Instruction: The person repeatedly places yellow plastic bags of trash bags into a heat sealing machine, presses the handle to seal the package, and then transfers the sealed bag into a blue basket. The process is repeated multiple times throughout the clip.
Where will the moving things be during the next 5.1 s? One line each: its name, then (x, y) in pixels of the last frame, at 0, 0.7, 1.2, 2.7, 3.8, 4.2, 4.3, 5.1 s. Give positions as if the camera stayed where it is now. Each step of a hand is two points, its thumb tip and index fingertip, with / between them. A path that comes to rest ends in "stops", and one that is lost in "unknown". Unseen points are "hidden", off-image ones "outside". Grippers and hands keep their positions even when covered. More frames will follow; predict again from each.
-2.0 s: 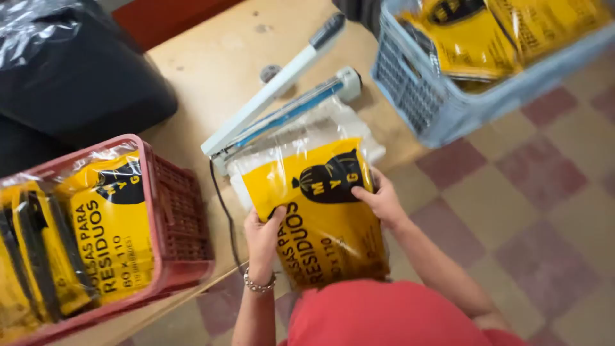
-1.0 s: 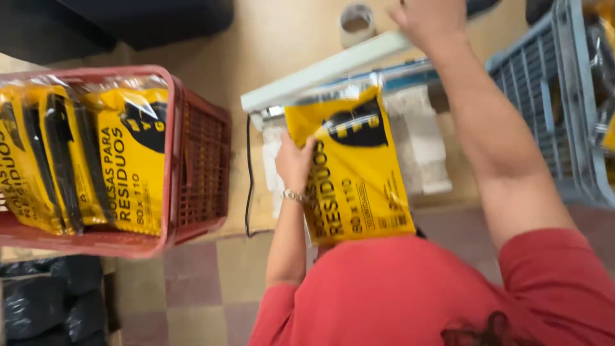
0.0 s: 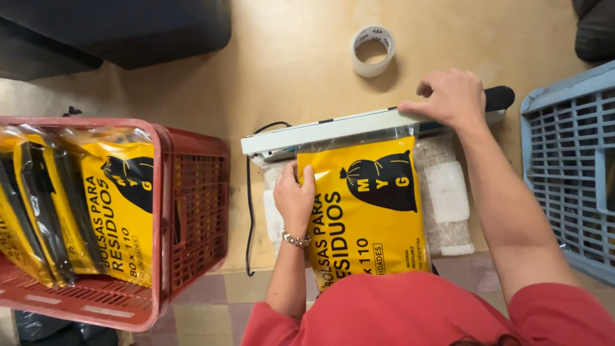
heat sealer lever with black grip: (380, 121) (380, 122) (379, 122) (396, 109) (396, 109) (394, 111) (389, 114) (369, 125)
left hand: (310, 167)/(301, 166) (301, 166)/(305, 168) (303, 167)/(304, 168) (292, 161)/(290, 159) (395, 181)/(344, 156) (394, 180)/(343, 153) (394, 180)/(344, 154) (332, 208)/(299, 198)
right hand: (401, 108)/(421, 96) (401, 107)/(423, 97) (399, 108)/(424, 99) (417, 125)/(421, 128) (416, 126)/(422, 129) (375, 101)/(388, 102) (374, 94)/(389, 93) (376, 102)/(392, 105)

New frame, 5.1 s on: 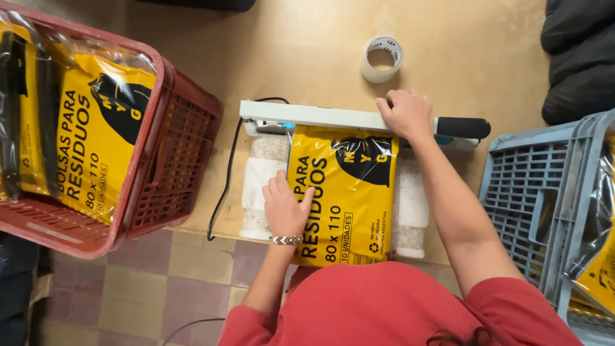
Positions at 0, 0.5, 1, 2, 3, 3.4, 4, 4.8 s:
heat sealer lever with black grip: (365, 120) (362, 120) (367, 117) (362, 118) (382, 115) stops
yellow trash bag package: (341, 195) (341, 197) (337, 196) (340, 199) (340, 198) (360, 213) (403, 243) hidden
left hand: (313, 186)/(283, 169) (312, 171)/(290, 159) (311, 164)/(293, 165) (314, 160)/(295, 162) (297, 191)/(290, 194) (282, 168)/(283, 166) (259, 175)/(262, 186) (171, 193)/(175, 197)
right hand: (378, 100)/(390, 108) (381, 98)/(390, 107) (384, 96)/(392, 110) (381, 98)/(388, 108) (368, 198)/(389, 173) (397, 223)/(408, 214) (463, 283)/(479, 268) (537, 33)/(543, 16)

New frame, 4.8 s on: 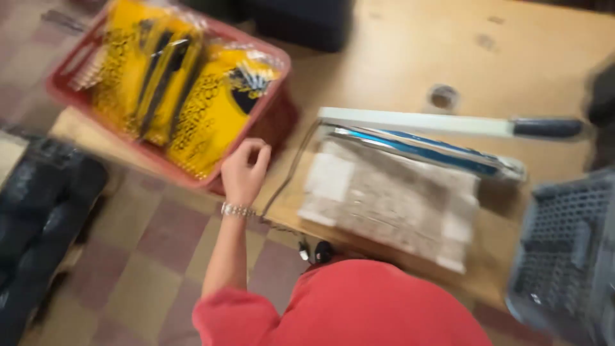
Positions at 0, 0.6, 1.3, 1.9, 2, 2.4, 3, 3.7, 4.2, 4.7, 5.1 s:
heat sealer lever with black grip: (452, 124) (452, 124) (452, 124) (452, 124) (452, 124) (452, 124) (452, 124) (452, 124) (444, 134) (415, 149) (414, 153)
yellow trash bag package: (154, 77) (136, 74) outside (398, 187) (397, 197) (385, 210) stops
left hand: (263, 150)/(264, 154) (132, 92)/(126, 82) (157, 80)/(131, 52) (347, 177)/(329, 144) (347, 171)/(338, 150) (358, 178)/(355, 162) (344, 151)/(342, 151) (351, 148)/(351, 148) (350, 148)/(344, 149) (351, 147)/(345, 149) (360, 166)/(347, 161)
right hand: (568, 93)/(574, 81) (470, 231)/(469, 220) (291, 170)/(305, 109) (412, 196)/(422, 186) (419, 209)/(429, 199) (446, 183)/(446, 181) (449, 170)/(454, 173) (452, 166)/(447, 160) (439, 122)/(438, 122) (424, 131)/(431, 147) (423, 138)/(427, 147)

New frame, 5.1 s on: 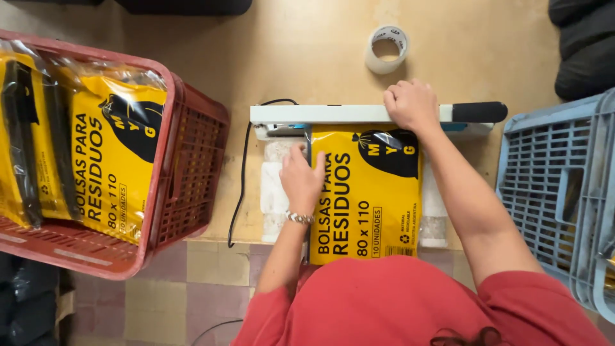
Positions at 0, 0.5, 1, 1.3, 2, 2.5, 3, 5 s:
heat sealer lever with black grip: (379, 113) (382, 115) (383, 114) (383, 115) (386, 114) (402, 114) stops
yellow trash bag package: (365, 192) (369, 197) (370, 198) (371, 198) (377, 191) (372, 184) (361, 181) outside
yellow trash bag package: (19, 142) (19, 142) (19, 142) (19, 142) (19, 142) (12, 119) (3, 144) hidden
left hand: (323, 152)/(306, 148) (329, 174)/(310, 163) (331, 174)/(312, 163) (331, 174)/(312, 163) (96, 169)/(93, 169) (25, 141)/outside (36, 130)/(11, 118) (231, 156)/(209, 144)
right hand: (385, 93)/(391, 101) (390, 97)/(391, 101) (393, 97)/(392, 102) (394, 96)/(394, 102) (398, 93)/(398, 101) (401, 164)/(414, 148) (392, 193)/(404, 193) outside

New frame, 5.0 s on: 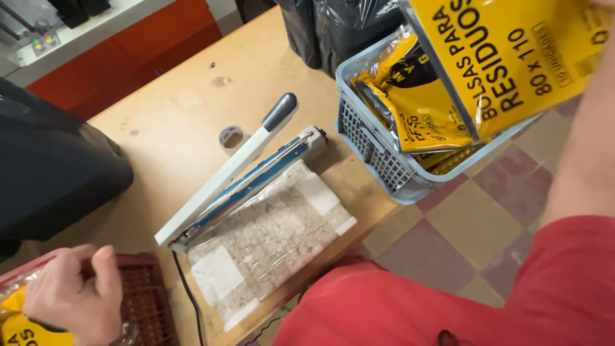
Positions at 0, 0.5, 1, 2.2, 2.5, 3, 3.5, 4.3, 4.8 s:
yellow trash bag package: hidden outside outside (219, 231) (281, 232) (287, 241) (290, 230) stops
left hand: (106, 245)/(99, 254) outside outside (173, 273)/(144, 262) (236, 249)/(232, 245) (222, 227)/(223, 228) (220, 221)/(220, 225) (218, 221)/(216, 227) (288, 201)/(251, 198)

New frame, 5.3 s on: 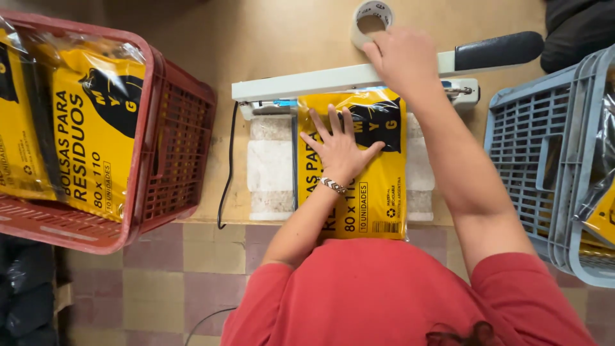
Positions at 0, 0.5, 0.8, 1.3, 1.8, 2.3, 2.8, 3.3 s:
heat sealer lever with black grip: (387, 71) (361, 90) (362, 91) (365, 92) (365, 90) (370, 91) (367, 93) (379, 81)
yellow trash bag package: (17, 115) (17, 115) (17, 115) (17, 115) (17, 115) (17, 115) outside outside
left hand: (383, 145)/(345, 106) (366, 156)/(334, 122) (330, 165)/(300, 138) (315, 147)/(297, 137) (317, 142)/(299, 141) (312, 161)/(288, 139) (61, 143)/(28, 126) (37, 118)/(6, 120)
right hand: (367, 43)/(381, 52) (366, 66)/(378, 73) (369, 69)/(378, 76) (377, 72)/(380, 79) (368, 70)/(379, 79) (371, 72)/(386, 82) (370, 70)/(385, 82) (382, 73)/(382, 69)

